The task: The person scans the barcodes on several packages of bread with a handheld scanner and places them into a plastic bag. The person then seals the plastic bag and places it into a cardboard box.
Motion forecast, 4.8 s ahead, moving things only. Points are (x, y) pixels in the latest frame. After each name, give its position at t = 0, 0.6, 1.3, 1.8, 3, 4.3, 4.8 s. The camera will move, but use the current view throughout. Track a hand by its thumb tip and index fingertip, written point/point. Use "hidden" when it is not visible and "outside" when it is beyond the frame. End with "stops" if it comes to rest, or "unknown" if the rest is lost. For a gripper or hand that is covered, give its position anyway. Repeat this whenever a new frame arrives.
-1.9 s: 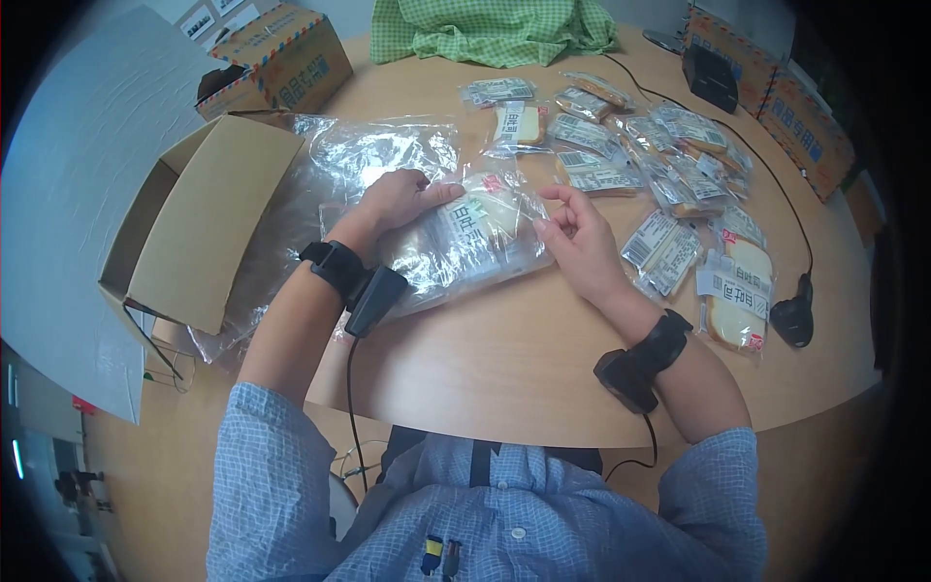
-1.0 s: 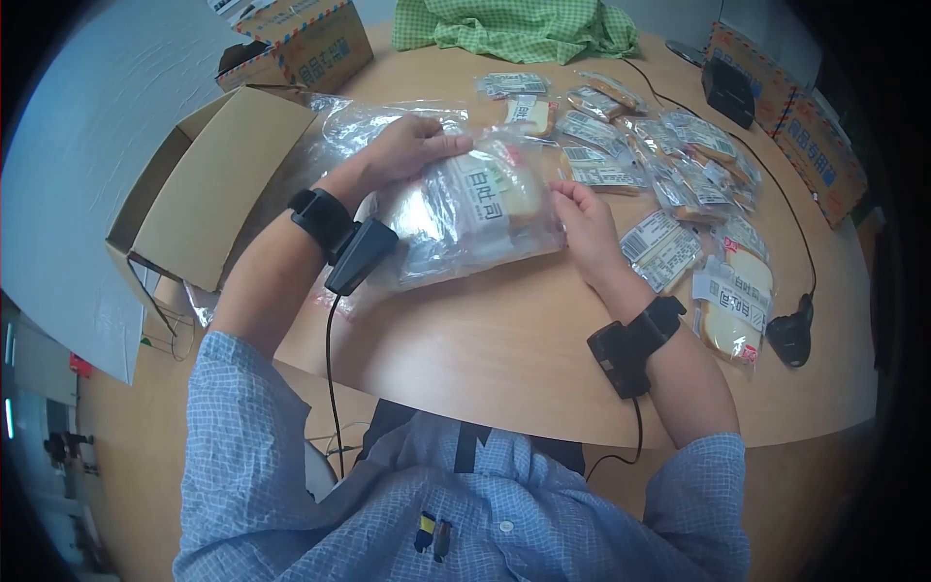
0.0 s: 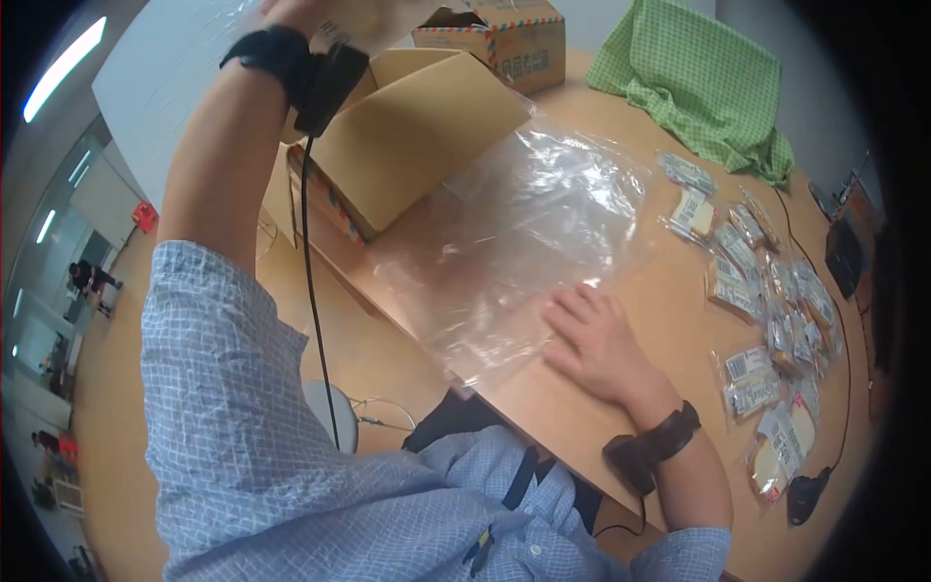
clear plastic bag filled with bread packs: (381, 20) (381, 72) (345, 114) (363, 106) hidden hidden hidden
clear zip bag with red seal strip: (516, 255) (535, 243) (532, 231) (532, 231) (574, 255) stops
left hand: outside (374, 95)/(373, 104) (318, 97)/(319, 89) (348, 137)/(361, 108) (556, 283)/(555, 231) (685, 189)/(683, 176) (668, 195)/(676, 182)
right hand: (550, 353)/(551, 310) (578, 333)/(583, 290) (582, 330)/(582, 294) (585, 306)/(583, 280) (636, 308)/(640, 302) (678, 327)/(680, 316) (684, 323)/(686, 314)

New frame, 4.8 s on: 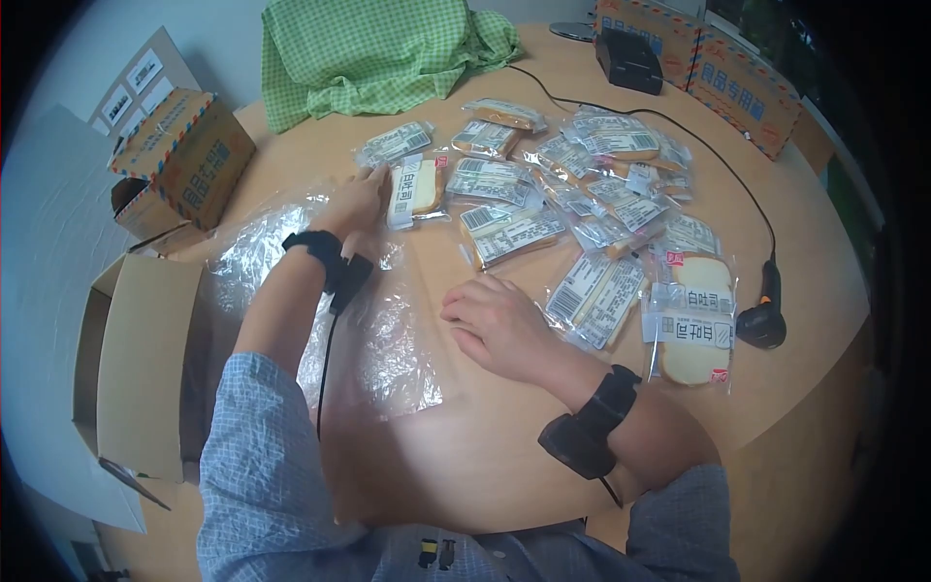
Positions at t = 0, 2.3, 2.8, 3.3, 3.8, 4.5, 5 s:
wrapped white toast pack: (416, 191) (416, 191) (416, 191) (416, 191) (416, 191) (455, 205) (469, 225)
wrapped toast pack with printed label: (396, 143) (396, 143) (396, 143) (396, 143) (396, 143) (427, 154) (431, 160)
left hand: (380, 187)/(383, 165) (377, 192)/(381, 170) (376, 193)/(382, 169) (377, 192)/(382, 168) (378, 187)/(388, 171) (416, 206)/(432, 180) (353, 292)/(370, 226)

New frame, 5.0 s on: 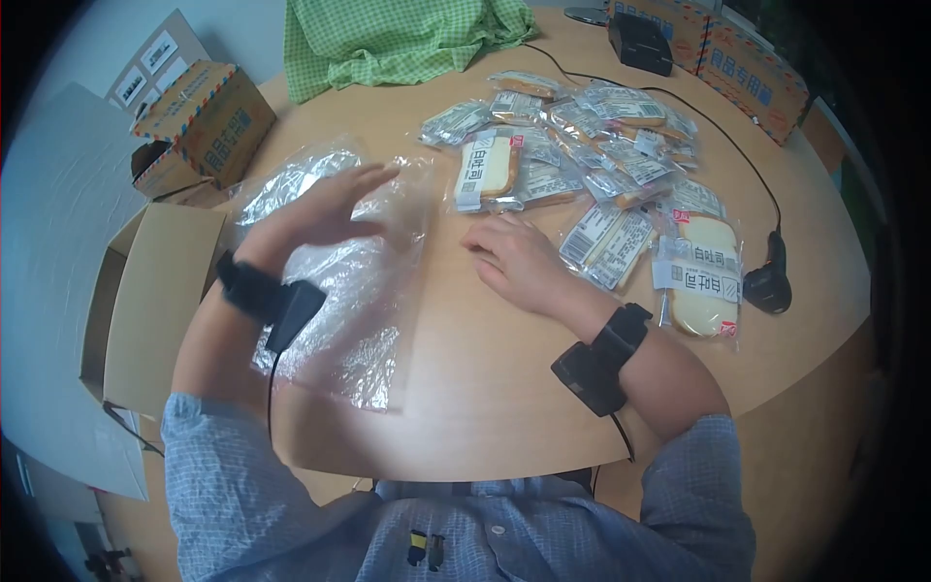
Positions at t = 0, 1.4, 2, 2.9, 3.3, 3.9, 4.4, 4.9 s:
clear zip bag with red seal strip: (342, 276) (336, 264) (292, 275) (322, 311) (342, 266) (354, 272) (354, 271) (362, 268)
wrapped white toast pack: (489, 169) (480, 206) (444, 239) (302, 235) (372, 415) (422, 433) stops
left hand: (376, 231)/(394, 170) (397, 337)/(391, 282) (422, 252)/(427, 200) (277, 245)/(295, 211) (384, 429)/(393, 405) (435, 446)/(452, 414) (432, 459)/(456, 433) (432, 460)/(449, 428)
right hand: (480, 259)/(474, 246) (520, 195)/(533, 177) (497, 217)/(510, 183) (436, 372)/(427, 350) (444, 323)/(453, 290) (460, 298)/(462, 285) (457, 312)/(453, 289) (453, 321)/(454, 301)

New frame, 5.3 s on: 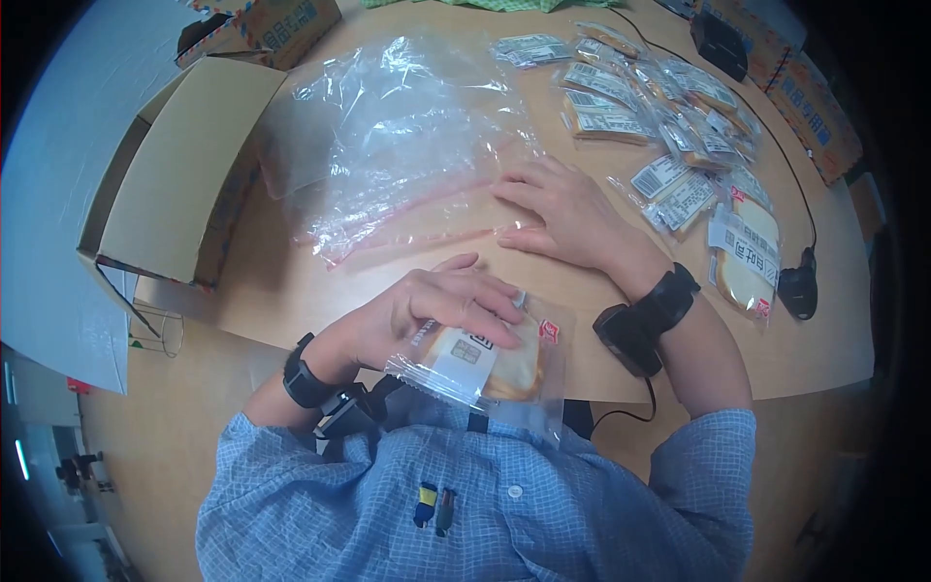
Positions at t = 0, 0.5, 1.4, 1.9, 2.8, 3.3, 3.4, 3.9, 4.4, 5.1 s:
clear zip bag with red seal strip: (429, 148) (412, 147) (454, 38) (488, 118) (471, 149) (458, 161) (460, 162) (455, 170) (441, 156) (444, 140)
wrapped white toast pack: (487, 354) (461, 351) (403, 48) (500, 237) (423, 239) (510, 258) (507, 249) (517, 275) (495, 218) (488, 173)
left hand: (464, 374)/(506, 350) (450, 371)/(494, 350) (354, 78)/(395, 34) (447, 227)/(441, 223) (412, 286)/(432, 250) (491, 307)/(520, 292) (479, 286)/(514, 272) (479, 312)/(533, 296) (477, 254)/(490, 197) (449, 205)/(445, 166)
right hand: (510, 226)/(507, 189) (526, 174)/(531, 168) (527, 179)/(517, 152) (609, 122)/(604, 106) (537, 205)/(542, 194) (537, 183)/(535, 183) (537, 187)/(537, 186) (539, 193)/(533, 186) (533, 196)/(528, 189) (543, 188)/(540, 178)

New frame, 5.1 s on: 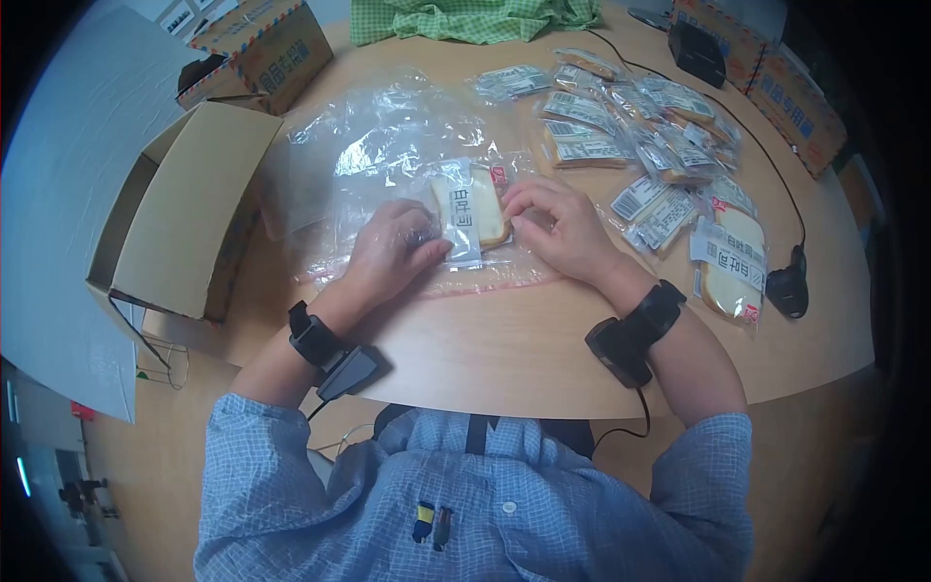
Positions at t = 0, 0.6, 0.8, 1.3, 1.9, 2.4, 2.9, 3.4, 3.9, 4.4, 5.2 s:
clear zip bag with red seal strip: (429, 182) (428, 179) (430, 179) (424, 165) (431, 166) (426, 174) (444, 192) (448, 159) (447, 147) (436, 162) (408, 205)
wrapped white toast pack: (468, 212) (476, 190) (480, 183) (480, 147) (494, 107) (448, 130) stops
wrapped white toast pack: (655, 214) (655, 214) (655, 214) (655, 214) (655, 214) (655, 214) (655, 214) (655, 214) (684, 207) (641, 131) (491, 332)
left hand: (438, 242)/(432, 206) (440, 244)/(429, 235) (457, 250)/(471, 230) (461, 220)/(473, 199) (495, 172)/(490, 139) (422, 288)/(436, 256) (464, 165)/(451, 132) (642, 212)/(622, 172) (665, 257)/(653, 206) (607, 132)/(604, 115) (445, 340)/(477, 314)
right hand: (523, 222)/(519, 213) (524, 218)/(527, 211) (496, 277)/(504, 273) (497, 283)/(502, 265) (501, 283)/(497, 270) (501, 280)/(496, 265) (500, 281)/(510, 273) (503, 280)/(512, 274) (506, 269)/(513, 283) (498, 270)/(496, 265) (517, 222)/(524, 221)

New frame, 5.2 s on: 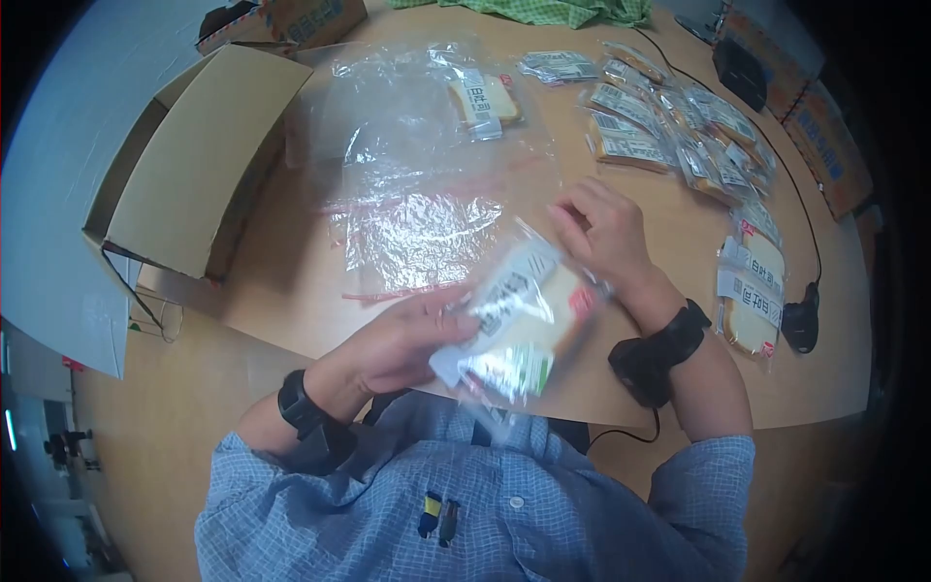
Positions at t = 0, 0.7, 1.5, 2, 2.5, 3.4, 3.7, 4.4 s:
clear zip bag with red seal strip: (444, 175) (449, 164) (462, 152) (516, 137) (533, 127) (496, 111) (484, 83) (454, 161)
wrapped white toast pack: (519, 323) (414, 170) (407, 106) stops
wrapped white toast pack: (751, 308) (751, 308) (751, 308) (751, 308) (751, 308) (802, 196) (538, 184) (453, 216)
left hand: (478, 328)/(508, 302) (405, 232)/(363, 181) (450, 256)/(442, 221) (725, 290)/(749, 271) (729, 275)/(765, 291) (793, 175)/(783, 171) (420, 144)/(459, 130) (394, 222)/(415, 207)
right hand: (558, 210)/(566, 210) (552, 217)/(565, 217) (548, 229)/(553, 225) (560, 237)/(555, 204) (563, 219)/(552, 224) (545, 234)/(537, 231) (544, 217)/(542, 216) (539, 215)/(550, 222)

